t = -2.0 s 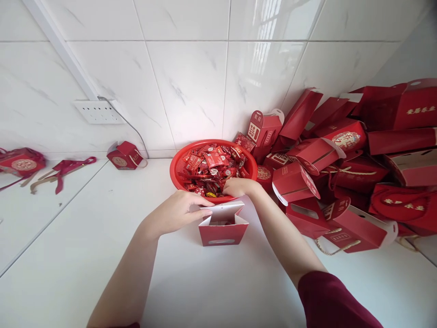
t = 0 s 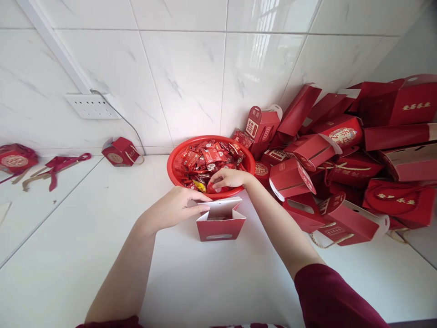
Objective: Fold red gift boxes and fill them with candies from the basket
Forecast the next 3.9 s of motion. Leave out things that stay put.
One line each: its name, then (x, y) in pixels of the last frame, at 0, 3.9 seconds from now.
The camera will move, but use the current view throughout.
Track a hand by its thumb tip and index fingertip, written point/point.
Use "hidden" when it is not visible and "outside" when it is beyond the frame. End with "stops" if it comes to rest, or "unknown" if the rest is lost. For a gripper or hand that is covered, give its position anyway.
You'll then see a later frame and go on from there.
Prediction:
left hand: (211, 206)/(213, 208) (217, 214)/(214, 224)
right hand: (213, 189)/(209, 190) (241, 223)/(233, 192)

